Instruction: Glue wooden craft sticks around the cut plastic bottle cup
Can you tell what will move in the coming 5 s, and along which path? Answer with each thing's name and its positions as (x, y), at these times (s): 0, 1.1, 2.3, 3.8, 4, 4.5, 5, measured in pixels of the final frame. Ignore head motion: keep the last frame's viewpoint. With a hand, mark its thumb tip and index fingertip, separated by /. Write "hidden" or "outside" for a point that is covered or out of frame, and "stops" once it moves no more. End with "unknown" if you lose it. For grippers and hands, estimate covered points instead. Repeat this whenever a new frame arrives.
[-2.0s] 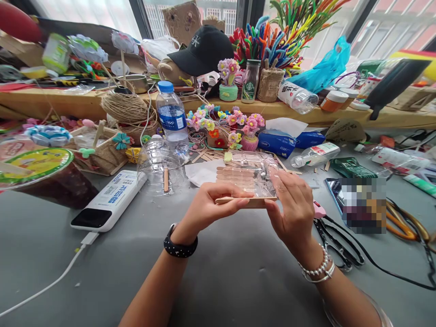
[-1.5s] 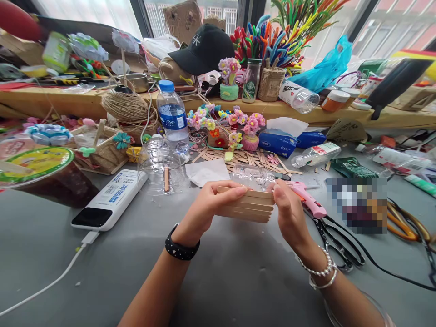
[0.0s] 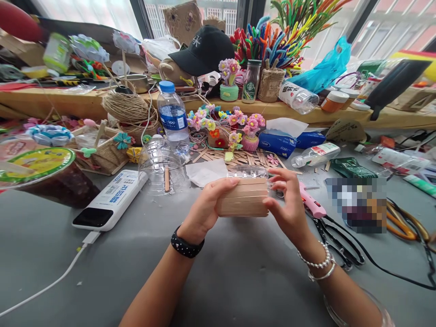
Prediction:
clear plastic bottle cup clad with craft sticks: (244, 193) (246, 194) (247, 193) (246, 180) (250, 185) (249, 193) (249, 185)
left hand: (238, 180)/(242, 186) (236, 178)/(239, 182) (220, 173)/(226, 179) (262, 197)/(268, 184) (262, 196)/(270, 184) (260, 192)/(261, 180) (268, 198)/(268, 184)
right hand: (263, 199)/(269, 174) (246, 210)/(255, 178) (255, 223)/(276, 163) (270, 183)/(264, 168) (273, 181)/(266, 168) (265, 190)/(266, 169) (272, 186)/(269, 169)

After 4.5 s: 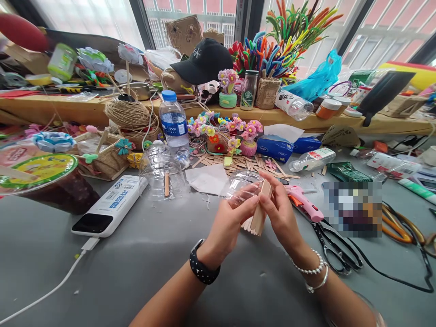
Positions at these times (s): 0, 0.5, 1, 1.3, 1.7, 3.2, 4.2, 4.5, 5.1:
clear plastic bottle cup clad with craft sticks: (248, 197) (248, 190) (249, 188) (246, 186) (245, 186) (245, 182) (242, 192) (240, 191) (244, 190)
left hand: (259, 197)/(260, 184) (266, 203)/(266, 189) (269, 205)/(268, 193) (271, 209)/(272, 194) (270, 209)/(272, 193) (265, 203)/(267, 193) (227, 176)/(235, 174) (222, 174)/(232, 174) (234, 179)/(244, 173)
right hand: (263, 194)/(264, 173) (270, 190)/(267, 174) (273, 190)/(266, 176) (273, 191)/(266, 177) (270, 192)/(266, 179) (271, 195)/(267, 176) (287, 179)/(277, 181) (286, 179)/(275, 185) (253, 195)/(252, 178)

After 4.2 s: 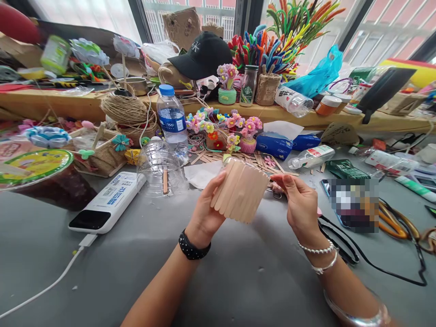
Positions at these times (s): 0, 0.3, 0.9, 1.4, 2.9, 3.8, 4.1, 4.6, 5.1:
clear plastic bottle cup clad with craft sticks: (240, 189) (239, 187) (243, 187) (244, 187) (245, 190) (247, 207) (243, 208) (242, 202) (246, 200)
left hand: (225, 172)/(234, 170) (221, 171)/(231, 171) (233, 175)/(243, 170) (241, 181)/(254, 172) (244, 185)/(256, 176) (240, 183)/(246, 186) (237, 182)/(242, 184) (234, 177)/(247, 180) (249, 186)/(259, 187)
right hand: (286, 176)/(276, 178) (285, 176)/(274, 182) (252, 192)/(251, 175) (240, 219)/(268, 168) (241, 223)/(259, 171) (238, 242)/(237, 189) (237, 249)/(232, 193) (238, 222)/(237, 186) (242, 213)/(245, 184)

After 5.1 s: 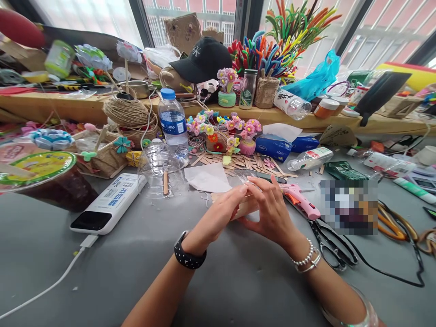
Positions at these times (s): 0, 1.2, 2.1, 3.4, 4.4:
clear plastic bottle cup clad with craft sticks: (245, 202) (243, 197) (253, 215) (233, 200) (241, 189)
left hand: (248, 187)/(258, 189) (198, 188)/(220, 163) (212, 199)/(242, 181) (200, 169)/(223, 165) (232, 176)/(237, 170)
right hand: (242, 214)/(244, 185) (276, 233)/(265, 173) (298, 203)/(261, 177) (230, 232)/(249, 176) (259, 191)/(264, 168)

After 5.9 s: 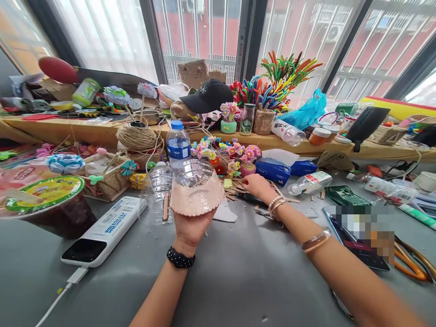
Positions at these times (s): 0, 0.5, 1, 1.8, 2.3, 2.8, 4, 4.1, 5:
clear plastic bottle cup clad with craft sticks: (196, 188) (198, 191) (208, 192) (218, 204) (227, 206) (228, 208) (233, 208) (237, 200) (237, 194)
single wooden craft stick: hidden hidden (252, 176) (257, 172) (262, 184) (245, 203) (246, 210) (251, 204) (250, 199)
left hand: (178, 190)/(200, 178) (181, 192)/(201, 179) (184, 190)/(203, 180) (222, 198)/(211, 189) (229, 200)/(219, 192) (232, 202)/(220, 193) (235, 207)/(227, 191) (237, 210)/(227, 190) (247, 220)/(218, 186)
right hand: (243, 186)/(243, 187) (238, 184)/(239, 178) (256, 181)/(257, 186) (261, 180)/(260, 186) (260, 185)/(261, 190) (241, 208)/(247, 215) (245, 193)/(245, 202) (253, 187)/(251, 196) (255, 187)/(253, 194)

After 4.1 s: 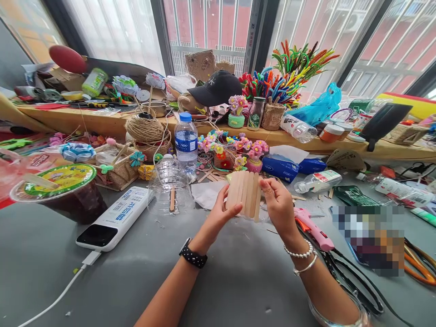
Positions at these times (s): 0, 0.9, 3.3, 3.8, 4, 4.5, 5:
left hand: (244, 203)/(233, 184) (255, 214)/(225, 180) (251, 211)/(233, 181) stops
right hand: (261, 182)/(258, 190) (264, 182)/(260, 189) (261, 188)/(263, 171) stops

